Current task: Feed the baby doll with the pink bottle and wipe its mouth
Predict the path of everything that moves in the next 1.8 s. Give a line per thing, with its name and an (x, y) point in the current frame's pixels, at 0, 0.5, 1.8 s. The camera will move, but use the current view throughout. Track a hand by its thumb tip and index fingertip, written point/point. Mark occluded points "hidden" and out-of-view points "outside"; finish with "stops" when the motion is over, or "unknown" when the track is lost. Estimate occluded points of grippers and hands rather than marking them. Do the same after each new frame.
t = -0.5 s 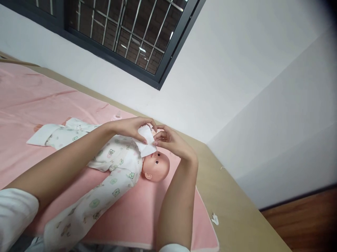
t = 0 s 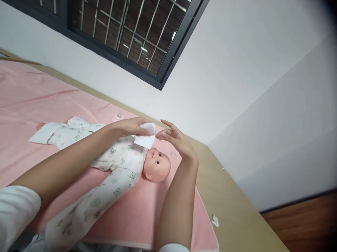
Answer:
white tissue: (146, 136) (146, 147) (146, 150)
left hand: (153, 137)/(150, 136) (149, 149)/(147, 146) (148, 152)/(152, 152)
right hand: (162, 134)/(161, 121) (165, 142)/(161, 140) (163, 145)/(160, 144)

